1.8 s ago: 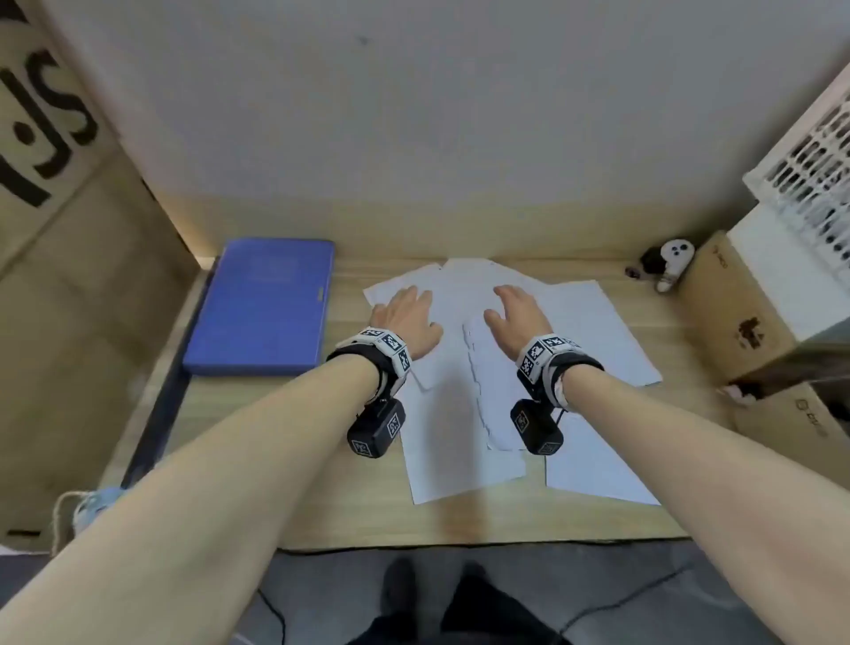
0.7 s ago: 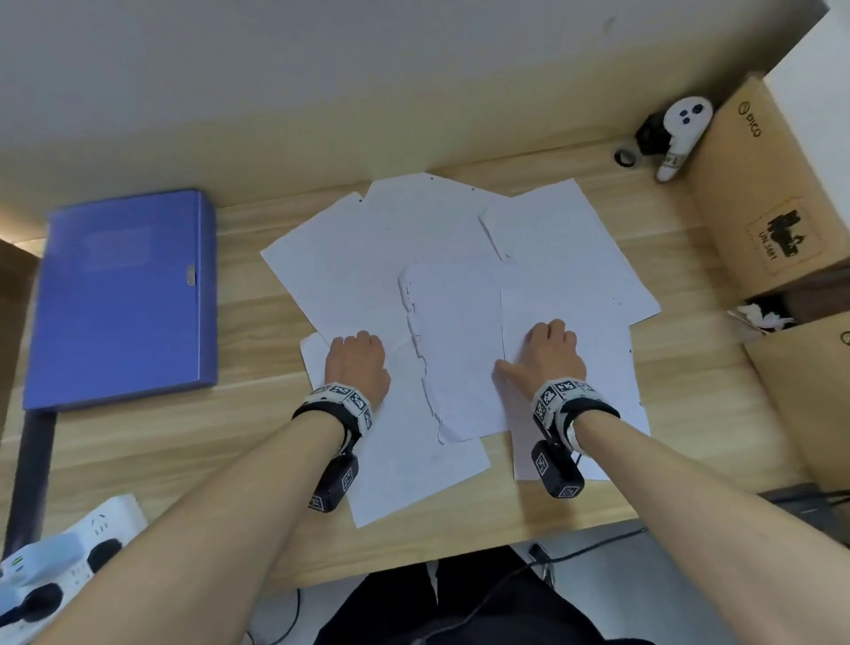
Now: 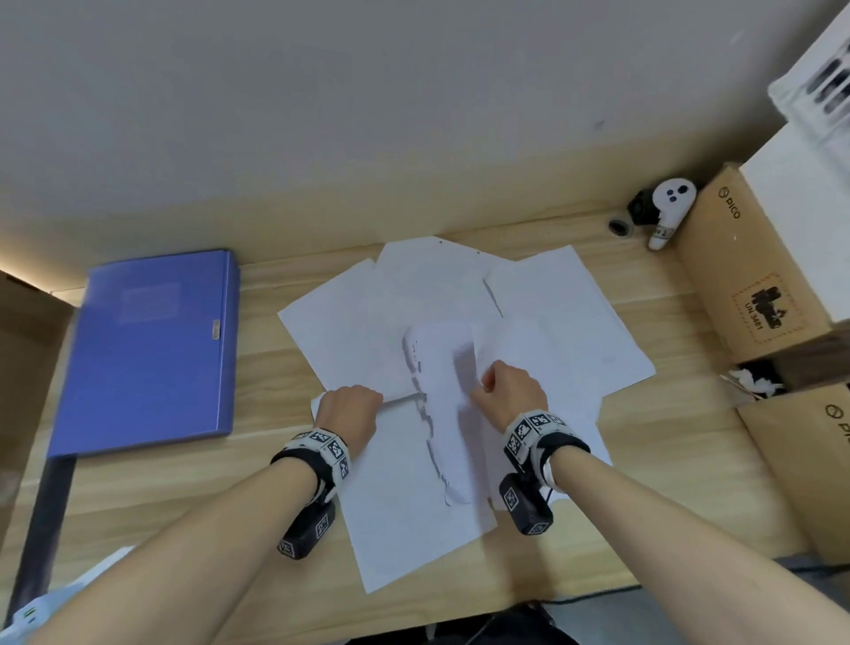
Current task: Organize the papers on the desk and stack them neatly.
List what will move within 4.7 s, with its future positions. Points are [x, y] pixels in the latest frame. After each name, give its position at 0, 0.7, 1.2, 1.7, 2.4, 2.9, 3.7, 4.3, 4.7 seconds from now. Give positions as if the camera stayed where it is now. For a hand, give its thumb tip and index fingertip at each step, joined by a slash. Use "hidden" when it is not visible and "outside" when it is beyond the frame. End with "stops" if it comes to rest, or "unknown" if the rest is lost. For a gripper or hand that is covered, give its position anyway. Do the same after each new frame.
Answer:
printed sheet with bold heading: [438, 277] [438, 277] [438, 277] [438, 277] [438, 277] [438, 277] [438, 277] [438, 277] [455, 287]
sheet with map drawing: [348, 330] [335, 376] [331, 370] [288, 232] [393, 361] [368, 324] stops
sheet with table form: [398, 499] [392, 510] [392, 503] [269, 408] [293, 456] [294, 486] [311, 482] [286, 462] [286, 462]
handwritten sheets with torn edge: [458, 406] [472, 420] [474, 419] [476, 425] [519, 341] [415, 411] [416, 424] [404, 431] [404, 431]
sheet with small table: [574, 317] [574, 317] [574, 317] [574, 317] [574, 317] [574, 317] [574, 317] [558, 345] [566, 336]
left hand: [357, 410]/[369, 412] [336, 452]/[307, 468] [344, 444]/[336, 455] [245, 366]/[234, 378] [383, 467]/[366, 447] [304, 523]/[302, 472] [313, 464]/[320, 451] [435, 323]/[437, 315] [458, 285]/[477, 261]
right hand: [486, 393]/[489, 392] [501, 396]/[520, 376] [517, 427]/[539, 424] [519, 428]/[532, 422] [512, 352]/[524, 350] [353, 453]/[362, 444] [477, 435]/[479, 403] [584, 346]/[600, 325] [593, 339]/[606, 333]

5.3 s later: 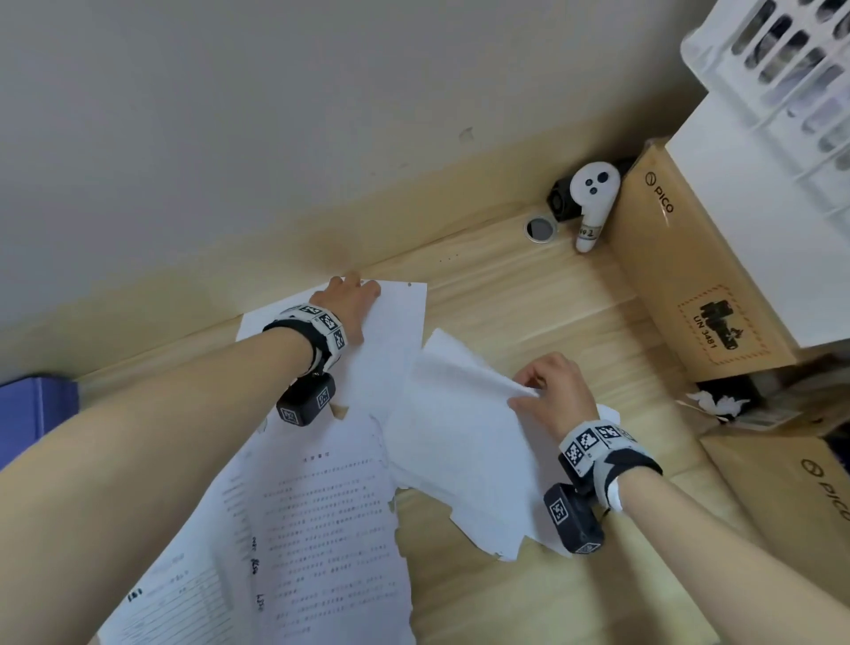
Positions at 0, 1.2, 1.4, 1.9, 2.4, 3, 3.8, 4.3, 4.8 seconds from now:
printed sheet with bold heading: [365, 339] [416, 286] [355, 387] [353, 512] [258, 458] stops
sheet with small table: [478, 439] [477, 525] [499, 620] outside outside outside [384, 565] [458, 533] [512, 488]
sheet with table form: hidden hidden hidden hidden hidden [421, 621] [372, 514] [294, 490] [451, 463]
left hand: [355, 344]/[370, 298] [370, 262]/[386, 261] [353, 419]/[364, 423] [342, 571]/[377, 521] [264, 623]/[282, 575] [279, 602]/[295, 575] [332, 568]/[313, 585] [256, 568]/[259, 583] [400, 517]/[385, 544]
right hand: [513, 403]/[519, 388] [553, 423]/[555, 427] [561, 449]/[559, 449] [486, 484]/[504, 494] [353, 542]/[371, 556] [425, 461]/[443, 453] [516, 457]/[524, 477] [544, 447]/[540, 456] [512, 446]/[509, 451]

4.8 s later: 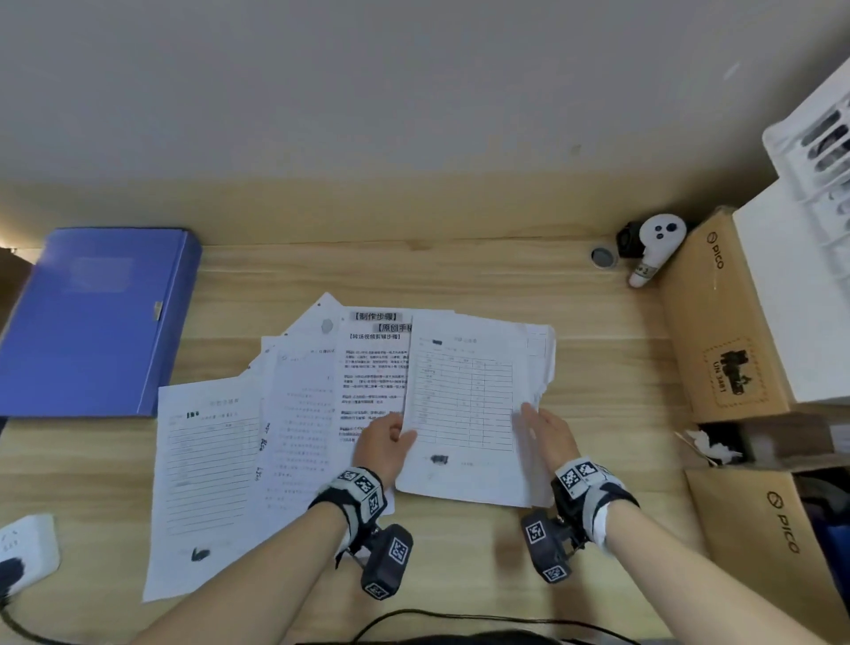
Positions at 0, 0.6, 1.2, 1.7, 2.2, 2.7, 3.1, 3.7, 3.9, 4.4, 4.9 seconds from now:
printed sheet with bold heading: [376, 379] [457, 380] [494, 380] [528, 378] stops
handwritten sheets with torn edge: [299, 426] [299, 426] [299, 426] [299, 426] [260, 430] [241, 391] hidden hidden hidden hidden hidden
sheet with small table: [542, 356] [451, 320] hidden hidden hidden hidden hidden hidden hidden hidden hidden
sheet with table form: [467, 407] [386, 397] [358, 413] [385, 410] [386, 445] [347, 470] [328, 471] [235, 500] [242, 500] [264, 439] [326, 407]
left hand: [414, 431]/[399, 441] [363, 429]/[356, 426] [328, 453]/[322, 443] [355, 440]/[343, 423] [284, 450]/[261, 432] [296, 447]/[294, 433] [273, 452]/[278, 432] [178, 498]/[143, 487] [190, 491]/[186, 486] [216, 394]/[223, 375] [293, 362]/[276, 334]
right hand: [523, 411]/[517, 419] [443, 403]/[433, 405] [520, 401]/[520, 392] [454, 400]/[469, 382] [424, 424]/[434, 413] [388, 439]/[396, 434] [368, 433]/[385, 417] [295, 460]/[313, 433] [294, 460]/[312, 432] [315, 432]/[329, 417] [373, 411]/[381, 413]

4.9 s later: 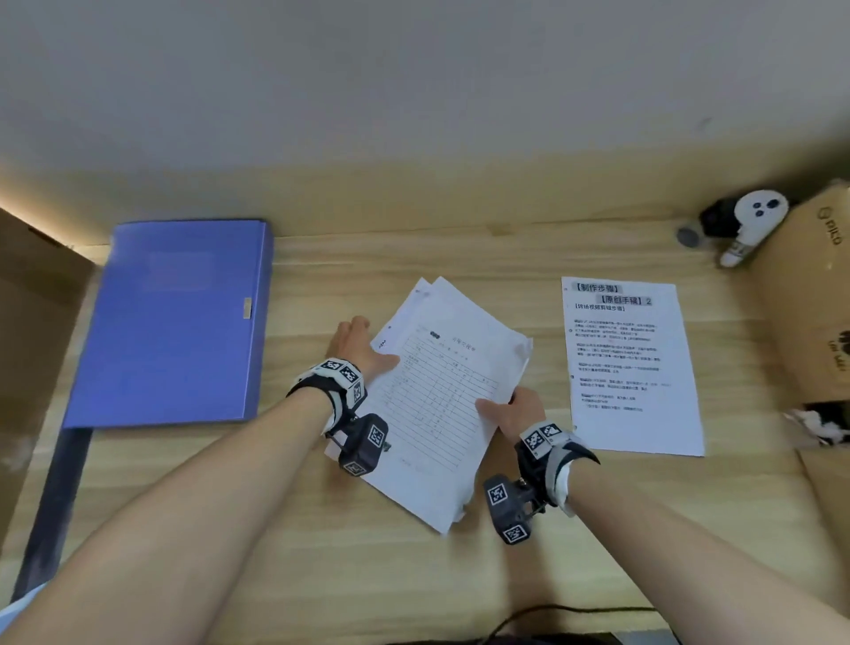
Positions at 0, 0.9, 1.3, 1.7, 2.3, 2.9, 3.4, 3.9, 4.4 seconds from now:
printed sheet with bold heading: [631, 364] [631, 364] [628, 364] [621, 338] [468, 382] [463, 376] [487, 317] [543, 333] [572, 327]
sheet with table form: [438, 403] [462, 371] [462, 371] [462, 371] hidden hidden hidden hidden hidden
left hand: [396, 358]/[369, 329] [476, 352]/[464, 316] [584, 370]/[570, 362] [570, 353]/[545, 352] [423, 402]/[422, 394] [406, 386]/[381, 373] [430, 346]/[434, 326] [498, 321]/[484, 301] [524, 303]/[515, 267]
right hand: [481, 404]/[485, 407] [625, 361]/[629, 354] [674, 377]/[686, 379] [677, 361]/[670, 356] [515, 387]/[517, 393] [497, 378]/[514, 368] [517, 338]/[524, 326] [585, 322]/[590, 296] [634, 291]/[632, 266]

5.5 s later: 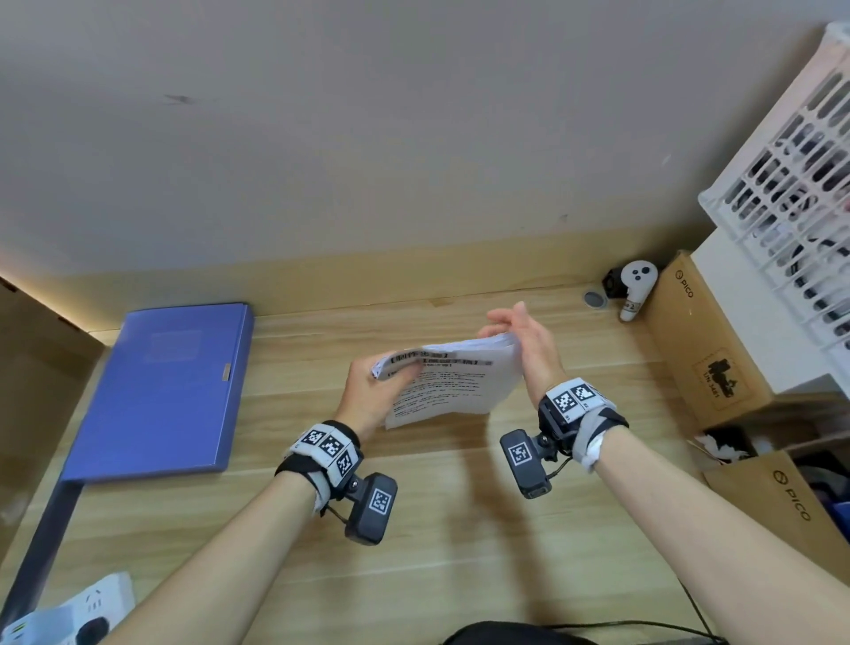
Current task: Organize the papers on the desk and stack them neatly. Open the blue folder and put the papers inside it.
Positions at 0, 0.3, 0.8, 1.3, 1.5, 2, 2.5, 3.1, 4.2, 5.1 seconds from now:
blue box folder: [162, 390] [162, 390] [162, 390] [162, 390] [162, 390] [162, 390] [162, 390] [183, 385] [361, 421] [366, 417]
printed sheet with bold heading: [449, 379] [443, 366] [470, 403] [505, 426] [504, 426] [502, 423] [509, 411] stops
left hand: [422, 366]/[424, 352] [413, 340]/[414, 336] [450, 395]/[440, 378] [460, 421]/[443, 416] [468, 427]/[456, 419] [449, 414]/[426, 411] [264, 383]/[253, 367] [118, 418]/[83, 408] [324, 456]/[317, 448] [435, 429]/[394, 449]
right hand: [517, 301]/[489, 319] [479, 366]/[484, 339] [501, 402]/[504, 370] [535, 395]/[538, 388] [549, 403]/[549, 396] [542, 412]/[556, 394] [401, 381]/[403, 356] [232, 411]/[246, 388] [406, 465]/[408, 440] [474, 427]/[463, 416]

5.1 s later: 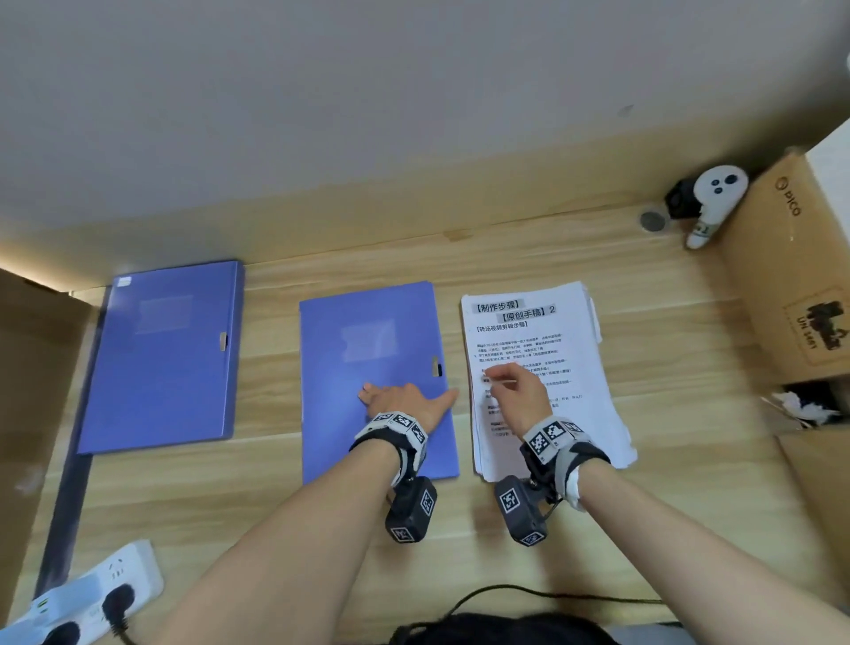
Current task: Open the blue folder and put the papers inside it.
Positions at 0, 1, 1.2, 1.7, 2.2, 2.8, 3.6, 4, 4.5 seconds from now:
blue box folder: [375, 379] [314, 409] [294, 412] [292, 403] [286, 401] [286, 401] [286, 401] [286, 401] [234, 414]
printed sheet with bold heading: [542, 376] [542, 376] [542, 376] [542, 376] [542, 376] [534, 382] [523, 350] [478, 345] [334, 390]
left hand: [452, 393]/[408, 413] [209, 391]/[215, 397] [168, 420]/[137, 343] [245, 458]/[244, 414] [278, 405]/[284, 394] [488, 408]/[484, 379] [482, 371]/[466, 362] [427, 348]/[430, 357] [274, 412]/[287, 411]
right hand: [498, 389]/[486, 376] [406, 412]/[400, 394] [406, 412]/[401, 391] [413, 414]/[402, 387] [448, 387]/[437, 369] [589, 382]/[603, 373] [574, 345]/[576, 336] [529, 342]/[526, 327] [421, 390]/[408, 383]

